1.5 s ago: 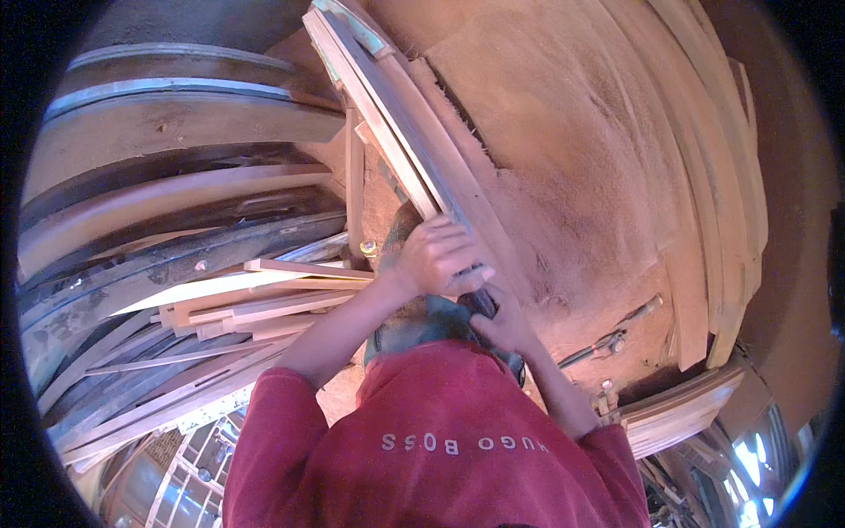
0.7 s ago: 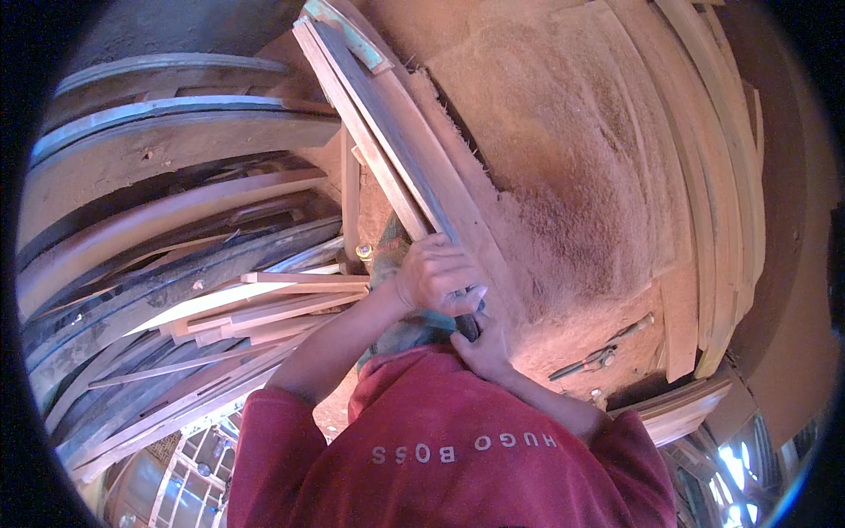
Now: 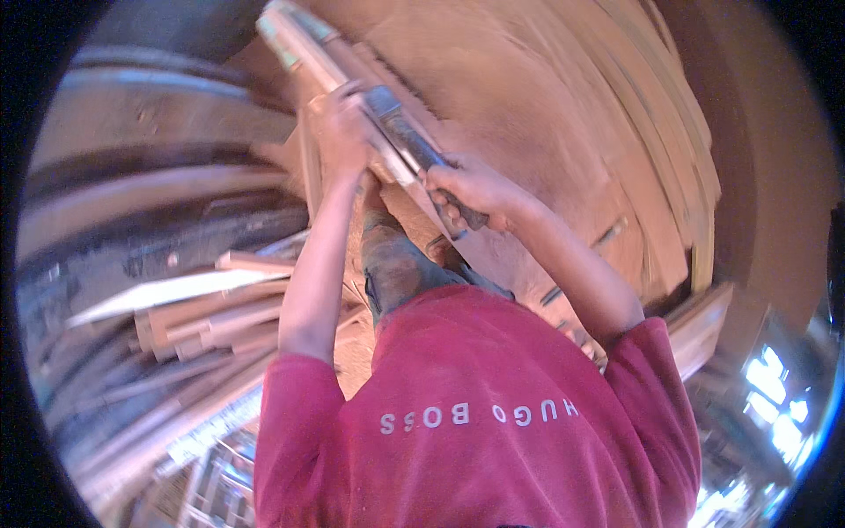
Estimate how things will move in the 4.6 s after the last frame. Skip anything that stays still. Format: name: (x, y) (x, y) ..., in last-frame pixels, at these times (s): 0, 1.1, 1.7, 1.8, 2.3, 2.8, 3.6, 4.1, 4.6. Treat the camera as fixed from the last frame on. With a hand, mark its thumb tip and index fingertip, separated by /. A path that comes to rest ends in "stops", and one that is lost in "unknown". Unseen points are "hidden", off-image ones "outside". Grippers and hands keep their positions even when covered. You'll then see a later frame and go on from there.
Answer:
hatchet with dark handle: (412, 145) (539, 284) (521, 267) (520, 263) (537, 253) (507, 214) (470, 89) hidden hidden
chisel with worn wooden handle end: hidden (631, 241) (396, 221) (370, 158) (358, 99) (322, 103) (359, 95) (362, 104) (368, 110)
left hand: (362, 102)/(357, 89) (476, 291)/(469, 278) (418, 171)/(383, 175) (396, 109)/(359, 100) (398, 93)/(381, 85) (367, 104)/(358, 99) (398, 107)/(390, 92) (390, 115)/(389, 93) (339, 156)/(331, 136)
right hand: (426, 183)/(424, 182) (609, 234)/(611, 234) (512, 293)/(531, 274) (515, 290)/(534, 273) (523, 288)/(532, 270) (473, 260)/(491, 243) (408, 138)/(434, 125) (535, 32)/outside unknown

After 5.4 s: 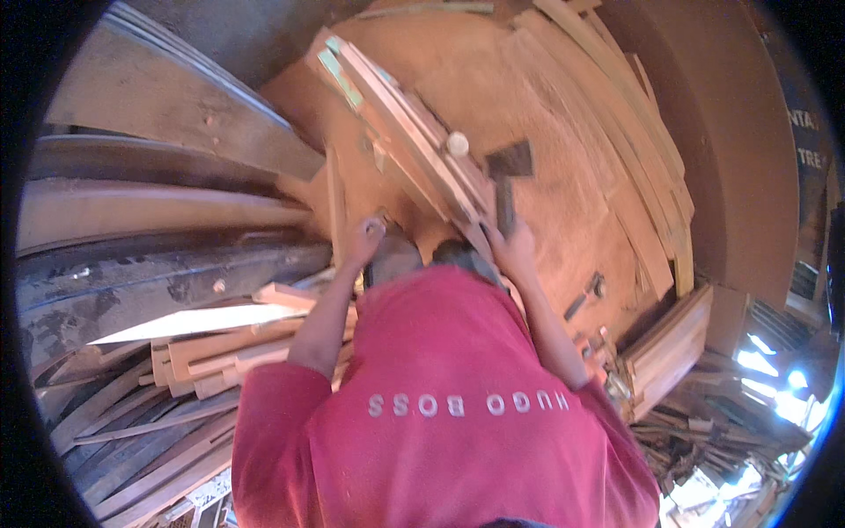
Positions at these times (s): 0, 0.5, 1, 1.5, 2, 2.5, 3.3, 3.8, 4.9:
hatchet with dark handle: (507, 178) (547, 240) (606, 119) (496, 168) (534, 137) (550, 227) (541, 257) stops
dark-handled chisel with metal ring and white end: (494, 243) (494, 243) (494, 243) (494, 243) (494, 243) (487, 236) (472, 234) (478, 240) (470, 208)
left hand: (385, 228)/(381, 224) (403, 232)/(400, 227) (418, 228)/(410, 221) (396, 227)/(390, 225) (434, 228)/(427, 221) (497, 260)/(507, 248) (504, 275)/(498, 262) (415, 194)/(417, 194) (414, 181)/(427, 183)
right hand: (501, 224)/(511, 218) (519, 276)/(525, 272) (565, 177)/(570, 158) (505, 219)/(508, 202) (503, 187)/(512, 176) (543, 270)/(546, 270) (536, 293)/(538, 286) (486, 259)/(490, 251) (466, 210)/(479, 201)

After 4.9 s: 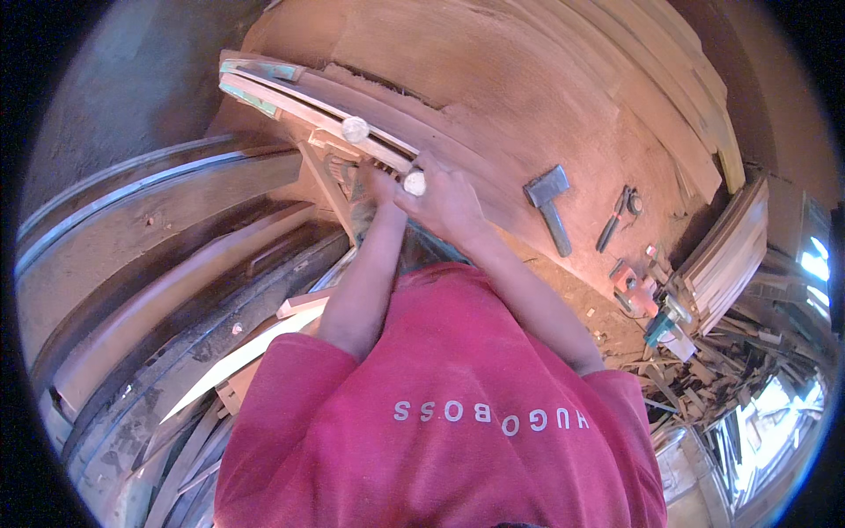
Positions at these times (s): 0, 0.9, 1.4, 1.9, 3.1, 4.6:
hatchet with dark handle: (549, 201) (549, 201) (549, 201) (547, 196) (539, 199) (655, 214)
dark-handled chisel with metal ring and white end: (415, 183) (484, 219) (353, 150) (437, 198) (335, 150) (306, 158)
left hand: (369, 157)/(386, 150) (472, 212)/(479, 193) (371, 150)/(361, 138) (454, 196)/(451, 186) (368, 141)/(343, 113) (344, 138)/(334, 133)
right hand: (404, 192)/(424, 169) (469, 224)/(480, 204) (362, 175)/(373, 169) (540, 217)/(556, 204) (525, 226)/(530, 223) (547, 262)/(596, 171)

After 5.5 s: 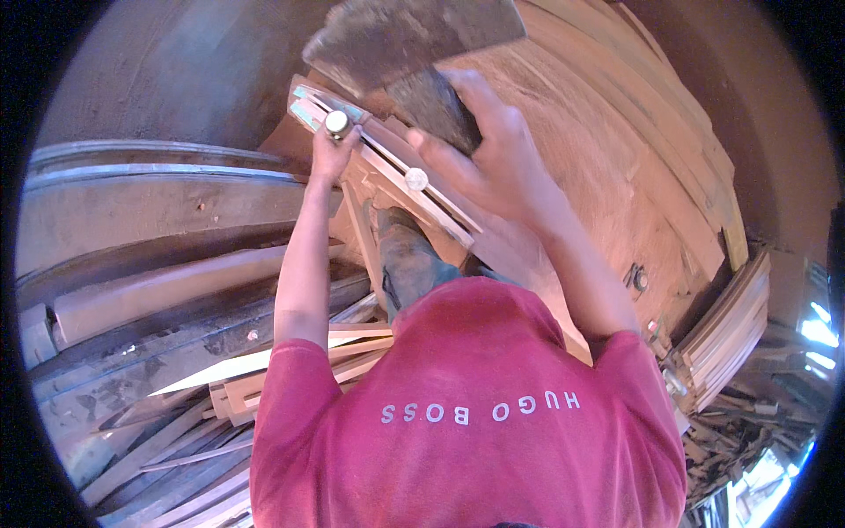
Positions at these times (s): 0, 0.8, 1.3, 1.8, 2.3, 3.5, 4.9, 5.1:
hatchet with dark handle: (420, 59) outside (375, 28) (442, 105) (477, 212) (475, 221) (607, 186) (497, 222)
dark-handled chisel with metal ring and white end: (338, 125) (344, 127) (346, 127) (350, 129) (356, 120) stops
left hand: (356, 127)/(349, 120) (363, 133)/(359, 121) (365, 135)/(361, 128) (368, 130)/(361, 124) (351, 107)/(367, 118) (432, 148)/(425, 180) (366, 268)/(388, 265) (362, 286)/(385, 282)
right hand: (417, 134)/(433, 77) (321, 57)/(341, 29) (397, 81)/(408, 57) (459, 145)/(461, 123) (497, 241)/(496, 220) (490, 256)/(495, 235) (538, 244)/(536, 242) (508, 261)/(514, 253)

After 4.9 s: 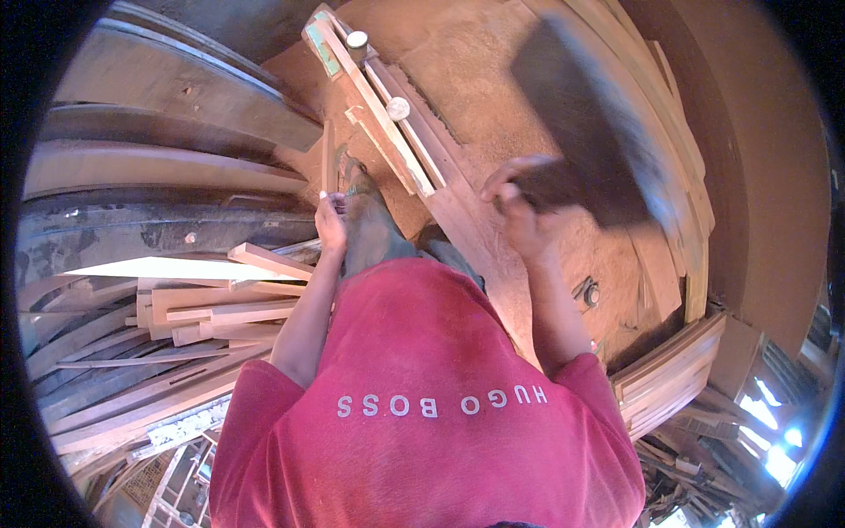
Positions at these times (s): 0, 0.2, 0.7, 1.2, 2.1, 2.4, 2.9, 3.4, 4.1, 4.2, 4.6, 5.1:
hatchet with dark handle: (588, 145) (464, 179) (443, 195) (437, 183) stops
chisel with worn wooden handle end: (397, 110) (397, 110) (397, 110) (387, 116) (385, 101) (384, 97) hidden hidden hidden hidden hidden hidden
left hand: (320, 194)/(343, 198) (311, 210)/(334, 215) (367, 187)/(377, 192) (384, 134)/(387, 140) (383, 132)/(389, 136) (382, 137)/(390, 143) (384, 143)/(396, 150) (387, 140)/(394, 149) (382, 129)/(390, 137) (386, 133)/(392, 142) stops
right hand: (501, 186)/(499, 185) (464, 221)/(473, 217) (454, 231)/(464, 217) (373, 96)/(375, 103) (378, 73)/(381, 87) (379, 81)/(377, 98) (381, 79)/(379, 91) (379, 78)/(381, 85) (384, 80)/(385, 88) (386, 84)/(387, 91) (386, 96)/(391, 105) (385, 97)/(390, 103)

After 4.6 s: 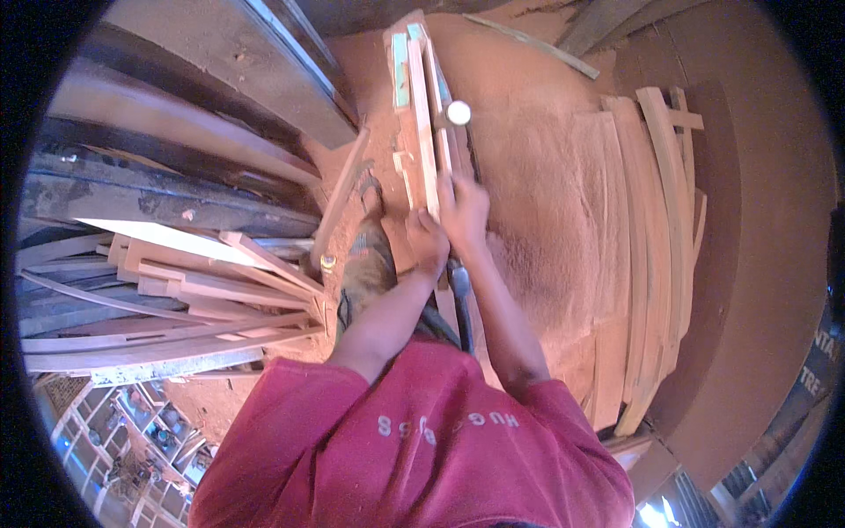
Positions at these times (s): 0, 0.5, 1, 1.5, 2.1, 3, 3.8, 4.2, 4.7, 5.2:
right hand: (447, 182)/(446, 189) (445, 182)/(446, 185) (452, 212)/(449, 210) (440, 193)/(443, 193) (441, 160)/(446, 170) (446, 213)/(442, 220) (477, 114)/(484, 112) (469, 90)/(487, 92) (414, 124)/(457, 106) (420, 120)/(457, 114)

